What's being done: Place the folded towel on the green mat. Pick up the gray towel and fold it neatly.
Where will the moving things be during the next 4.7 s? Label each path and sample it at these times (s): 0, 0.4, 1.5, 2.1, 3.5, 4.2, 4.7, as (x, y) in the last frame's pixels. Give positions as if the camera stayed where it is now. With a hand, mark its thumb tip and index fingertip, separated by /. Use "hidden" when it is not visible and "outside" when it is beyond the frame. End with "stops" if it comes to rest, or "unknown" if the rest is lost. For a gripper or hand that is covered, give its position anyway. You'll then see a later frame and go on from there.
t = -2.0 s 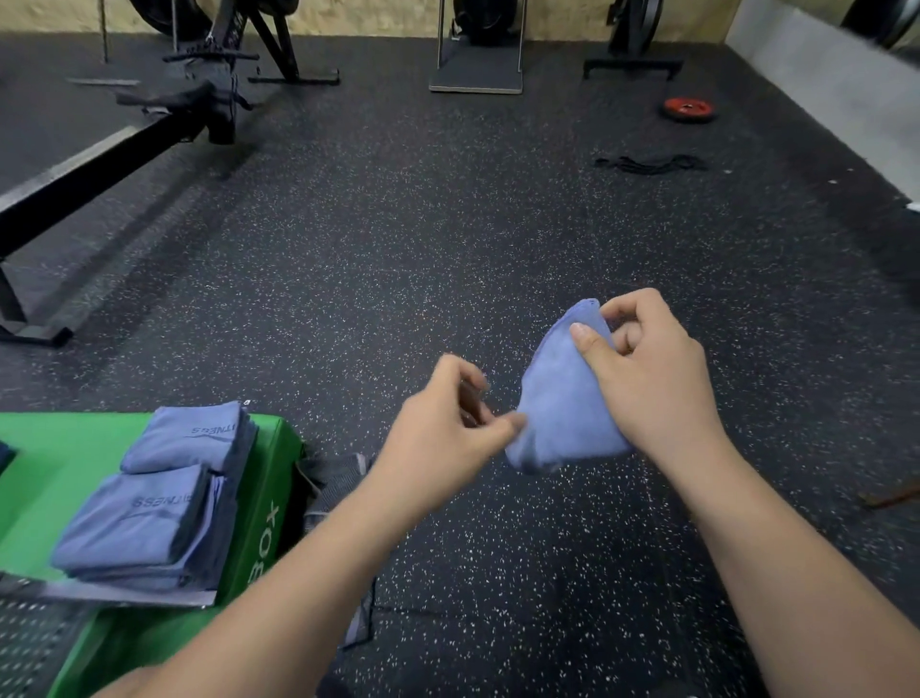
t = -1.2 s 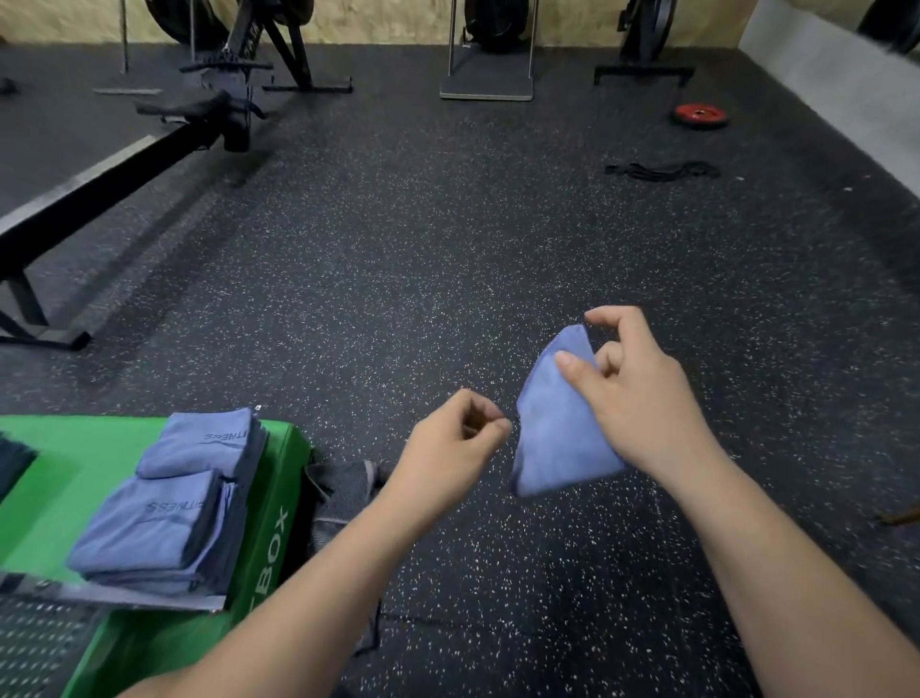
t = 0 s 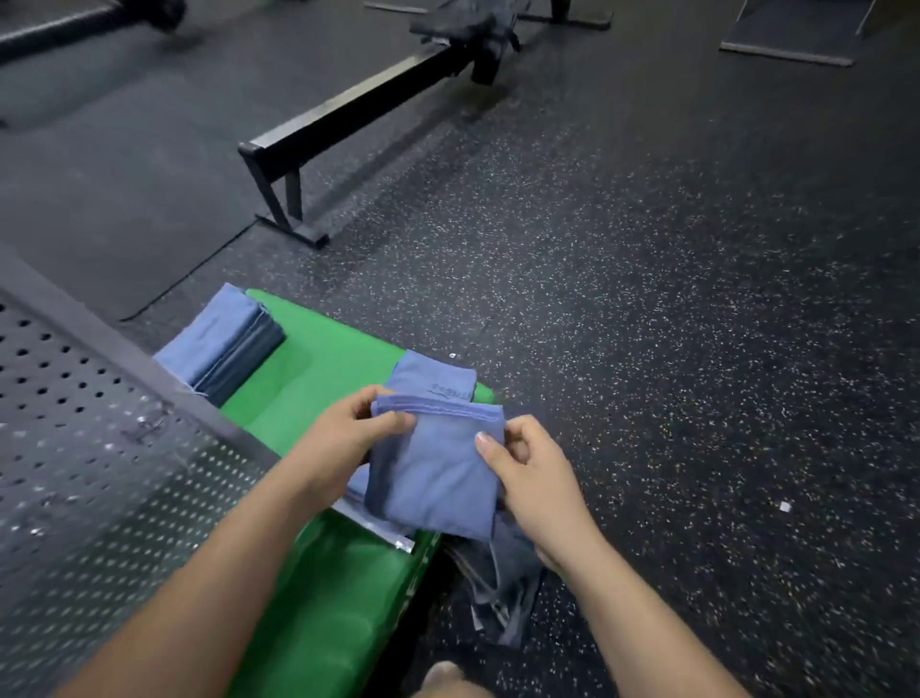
blue towel: (436, 466) (386, 466) stops
gray ribbed towel: (502, 576) (502, 576) (502, 576) (540, 519) hidden hidden hidden
left hand: (415, 430)/(403, 422) (374, 410)/(364, 379) (518, 556)/(533, 531) (558, 513)/(555, 475) outside outside (840, 362)/(829, 356)
right hand: (473, 439)/(485, 447) (436, 468)/(441, 459) (539, 594)/(535, 588) (553, 539)/(563, 478) outside outside outside

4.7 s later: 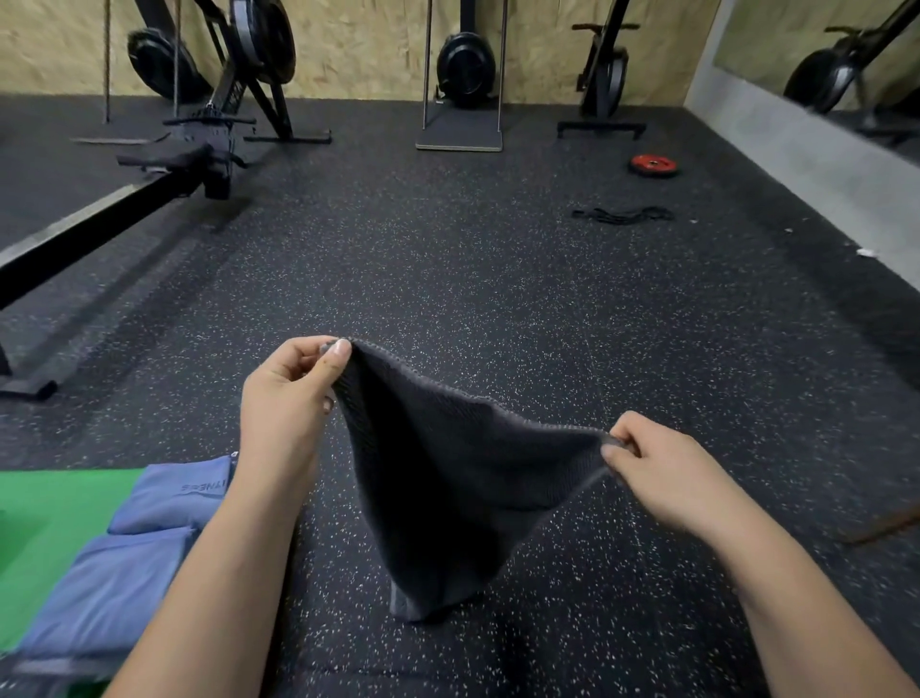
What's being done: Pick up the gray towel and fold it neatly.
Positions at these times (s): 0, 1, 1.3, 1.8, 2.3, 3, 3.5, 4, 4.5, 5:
gray ribbed towel: (453, 482) (492, 512) (482, 537) (480, 537) (483, 536) (468, 497) (481, 524) (544, 519) (568, 508) (541, 510)
left hand: (342, 347)/(342, 346) (433, 399)/(426, 420) (495, 432)/(494, 429) (483, 429)/(493, 419) (499, 430)/(507, 414) (420, 388)/(430, 383) (481, 429)/(487, 411) (517, 463)/(508, 458) (526, 475)/(514, 480) (490, 443)/(487, 446)
right hand: (609, 443)/(615, 461) (572, 436)/(572, 454) (516, 444)/(517, 461) (515, 446)/(505, 430) (509, 428)/(513, 427) (554, 410)/(580, 428) (489, 454)/(489, 420) (541, 402)/(545, 411) (575, 369)/(577, 381) (511, 454)/(530, 393)

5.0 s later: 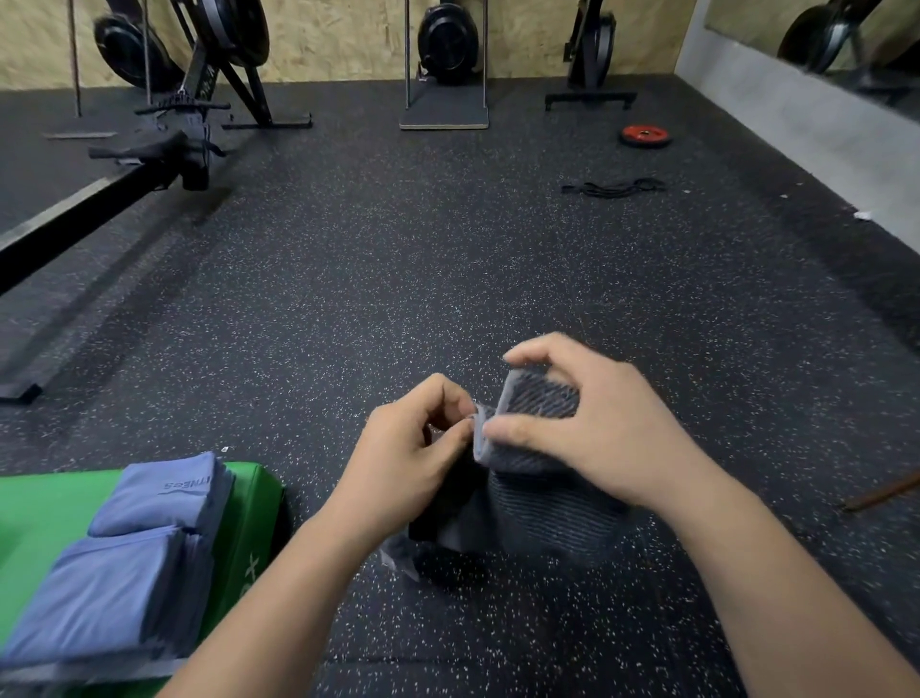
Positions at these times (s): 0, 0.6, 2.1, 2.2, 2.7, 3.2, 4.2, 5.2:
gray ribbed towel: (526, 492) (515, 495) (496, 498) (496, 494) (508, 460) (513, 432) (508, 456) (579, 403)
left hand: (470, 425)/(465, 428) (489, 436)/(472, 444) (481, 438)/(489, 437) (483, 442)/(488, 436) (483, 444)/(461, 440) (443, 441)/(418, 436) (465, 432)/(462, 445) (421, 474)/(406, 482)
right hand: (486, 435)/(507, 368) (503, 414)/(516, 418) (488, 448)/(497, 437) (494, 442)/(501, 436) (511, 391)/(522, 389) (585, 342)/(595, 353) (530, 390)/(540, 397) (625, 320)/(633, 329)

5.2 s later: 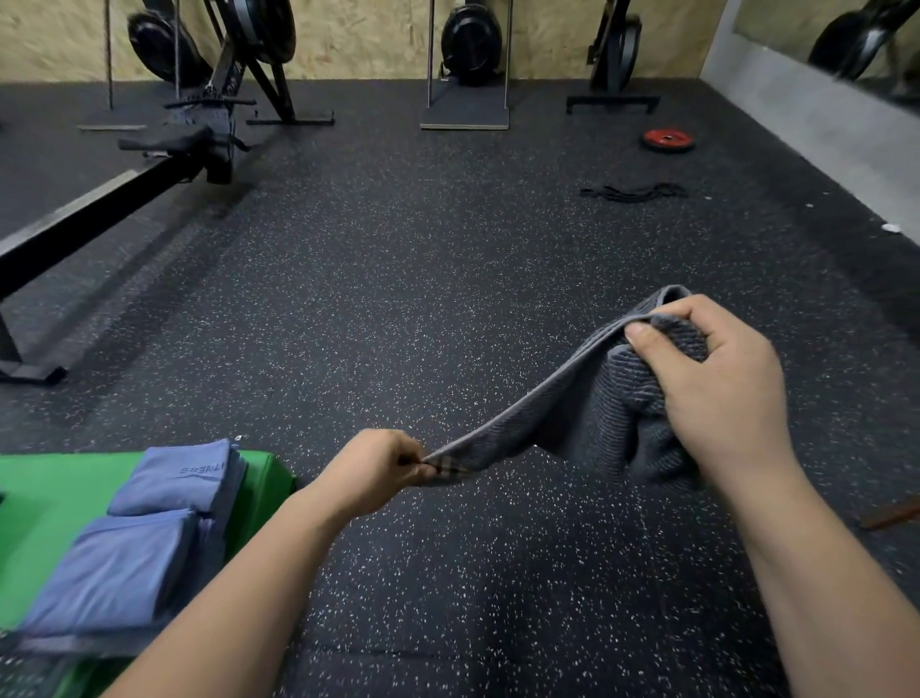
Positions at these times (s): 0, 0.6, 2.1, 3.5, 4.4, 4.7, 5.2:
gray ribbed towel: (589, 406) (564, 397) (507, 437) (468, 523) (505, 480) (502, 446) (504, 467)
left hand: (429, 470)/(414, 477) (386, 409)/(381, 413) (388, 362)/(378, 378) (473, 439)/(474, 419) (453, 440)/(456, 427) (511, 457)/(483, 441) (450, 416)/(423, 431)
right hand: (640, 324)/(647, 333) (674, 312)/(681, 323) (607, 349)/(611, 353) (489, 440)/(487, 460) (515, 398)/(508, 386) (516, 396)/(510, 388) (548, 379)/(538, 377)

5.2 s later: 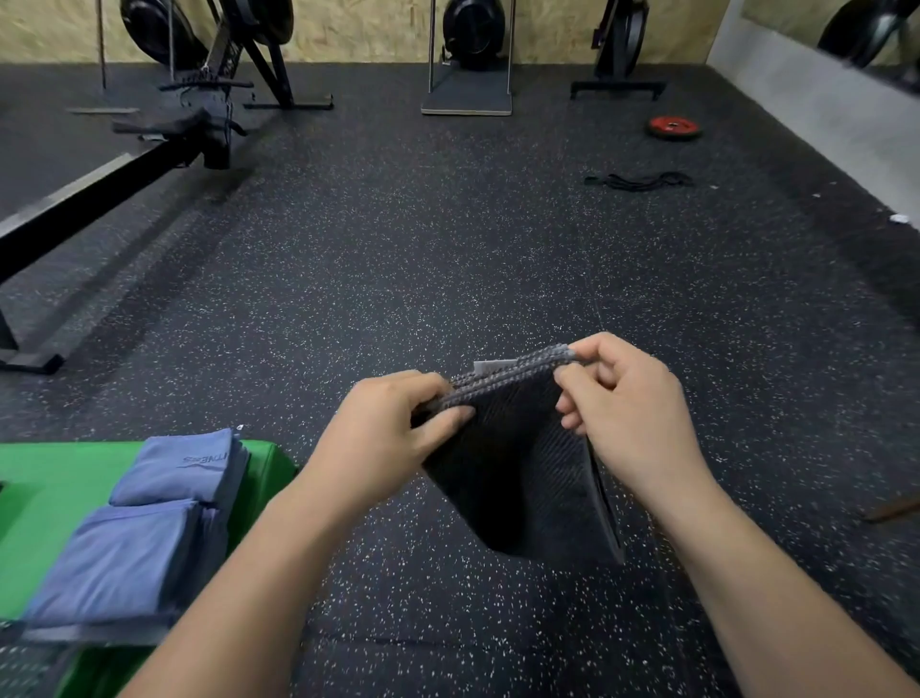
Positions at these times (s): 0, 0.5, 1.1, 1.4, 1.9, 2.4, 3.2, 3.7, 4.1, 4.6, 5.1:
gray ribbed towel: (522, 461) (481, 405) (430, 523) (512, 474) (523, 405) (518, 384) (467, 458) (455, 421) (463, 428) (543, 412) (555, 402)
left hand: (465, 408)/(438, 422) (435, 374)/(415, 341) (475, 427)/(452, 349) (477, 484)/(480, 453) (415, 428)/(389, 419) (381, 360)/(380, 365) (462, 375)/(465, 386) (439, 382)/(445, 365) (422, 368)/(424, 326) (541, 486)/(531, 449) (540, 447)/(500, 437)
right hand: (567, 370)/(558, 368) (573, 364)/(569, 371) (463, 444)/(467, 437) (501, 421)/(496, 416) (635, 327)/(635, 327) (652, 318)/(656, 333) (485, 421)/(492, 395) (499, 414)/(510, 360) (510, 409)/(522, 394) (555, 360)/(575, 337) (576, 350)/(587, 339)

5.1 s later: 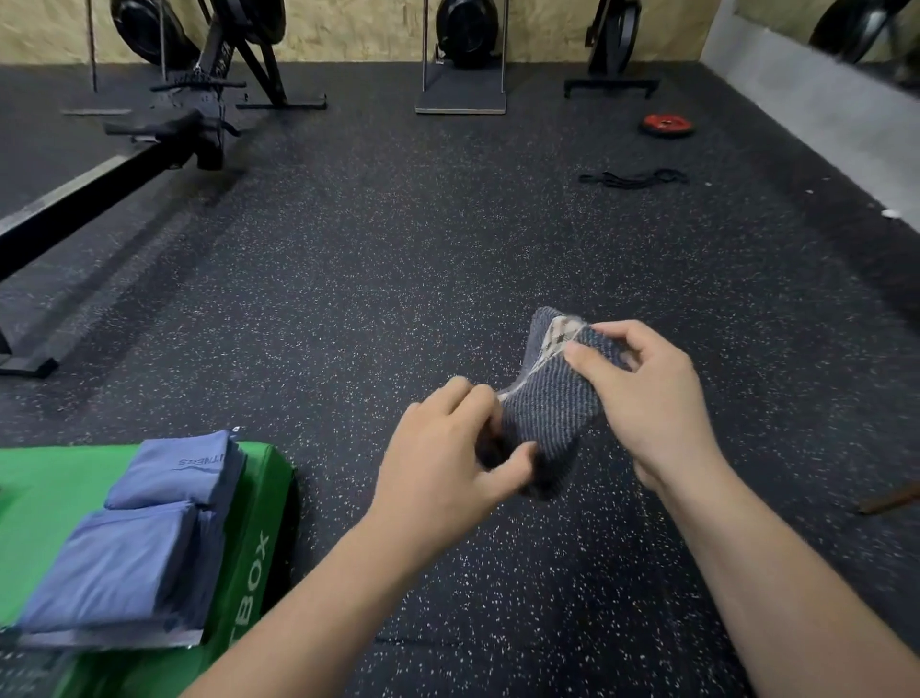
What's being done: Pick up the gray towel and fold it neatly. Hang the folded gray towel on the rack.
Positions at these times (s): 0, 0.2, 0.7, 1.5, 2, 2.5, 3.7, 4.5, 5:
gray ribbed towel: (548, 399) (520, 431) (440, 420) (191, 495) outside outside outside outside outside
left hand: (533, 444)/(494, 435) (546, 458)/(518, 396) (448, 412)/(433, 342) (160, 451)/(170, 406) outside outside outside outside outside
right hand: (569, 347)/(579, 336) (516, 381)/(534, 360) (457, 403)/(449, 360) (216, 448)/(193, 428) outside outside outside outside outside

